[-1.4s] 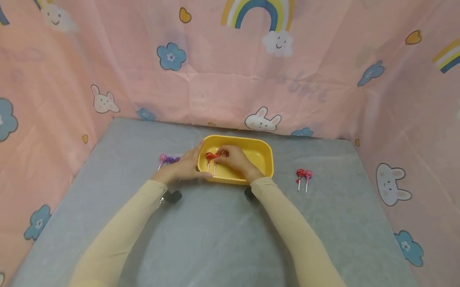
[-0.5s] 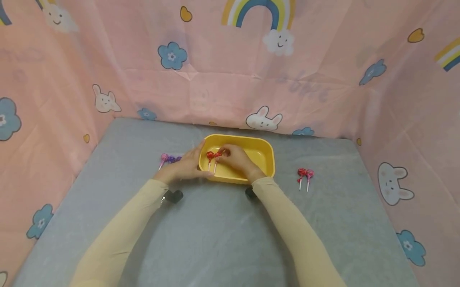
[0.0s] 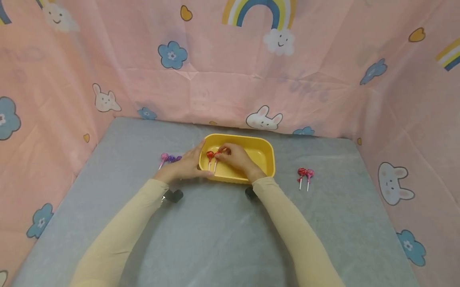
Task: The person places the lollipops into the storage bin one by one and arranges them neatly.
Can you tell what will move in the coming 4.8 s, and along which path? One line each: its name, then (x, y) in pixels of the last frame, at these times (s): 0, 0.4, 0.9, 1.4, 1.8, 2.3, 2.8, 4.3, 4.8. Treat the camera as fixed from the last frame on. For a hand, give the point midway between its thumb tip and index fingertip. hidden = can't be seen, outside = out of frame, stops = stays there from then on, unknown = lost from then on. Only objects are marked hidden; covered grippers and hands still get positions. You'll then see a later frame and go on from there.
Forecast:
right hand: (223, 154) (224, 152) (226, 152) (235, 150) (242, 146) (261, 144) (278, 149) (308, 163) (308, 167)

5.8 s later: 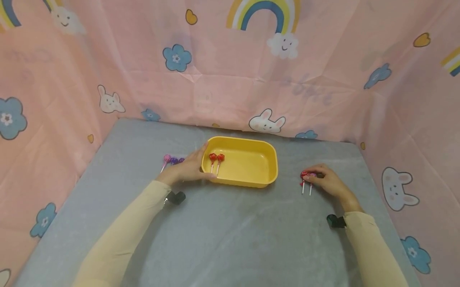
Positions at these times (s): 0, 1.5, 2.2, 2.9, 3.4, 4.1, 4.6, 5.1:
red lollipop: (304, 180) (305, 175) (301, 169) (296, 163) (290, 157) (278, 153) (266, 151) (259, 151)
right hand: (309, 174) (310, 169) (307, 163) (301, 156) (296, 151) (282, 147) (271, 146) (263, 146)

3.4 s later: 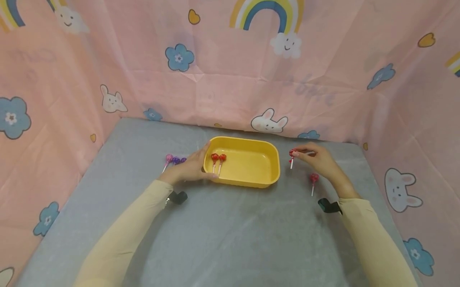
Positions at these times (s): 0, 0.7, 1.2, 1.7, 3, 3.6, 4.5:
red lollipop: (293, 158) (280, 153) (268, 151) (261, 152) (248, 157) (245, 160) (237, 162)
right hand: (298, 152) (285, 147) (273, 146) (265, 147) (253, 152) (250, 155) (242, 158)

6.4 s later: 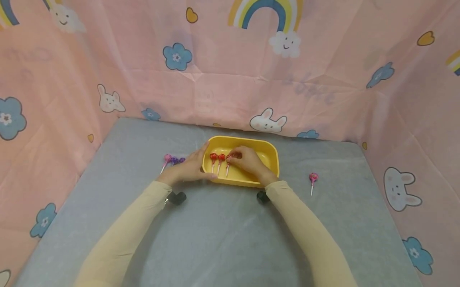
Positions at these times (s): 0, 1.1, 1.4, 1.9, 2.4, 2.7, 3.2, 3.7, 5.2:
right hand: (234, 158) (234, 158) (234, 158) (234, 158) (234, 157) (235, 156) (240, 150) (250, 146) (288, 152)

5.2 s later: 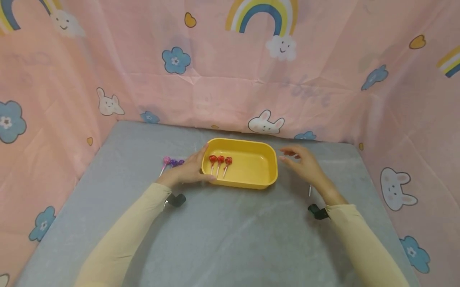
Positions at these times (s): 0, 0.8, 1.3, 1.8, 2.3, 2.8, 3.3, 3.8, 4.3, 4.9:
right hand: (285, 153) (303, 158) (313, 162) (317, 170) (315, 174) (315, 175) (314, 176) (315, 175) (315, 175) (315, 171)

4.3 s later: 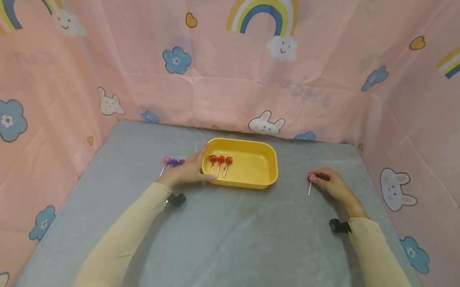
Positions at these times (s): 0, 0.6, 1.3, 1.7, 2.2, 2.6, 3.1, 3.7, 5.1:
pink lollipop: (311, 182) (311, 179) (304, 172) (298, 169) (290, 164) (285, 160) (276, 157) (266, 154) (247, 155)
right hand: (315, 175) (315, 171) (308, 164) (302, 161) (294, 157) (288, 154) (280, 151) (270, 149) (252, 150)

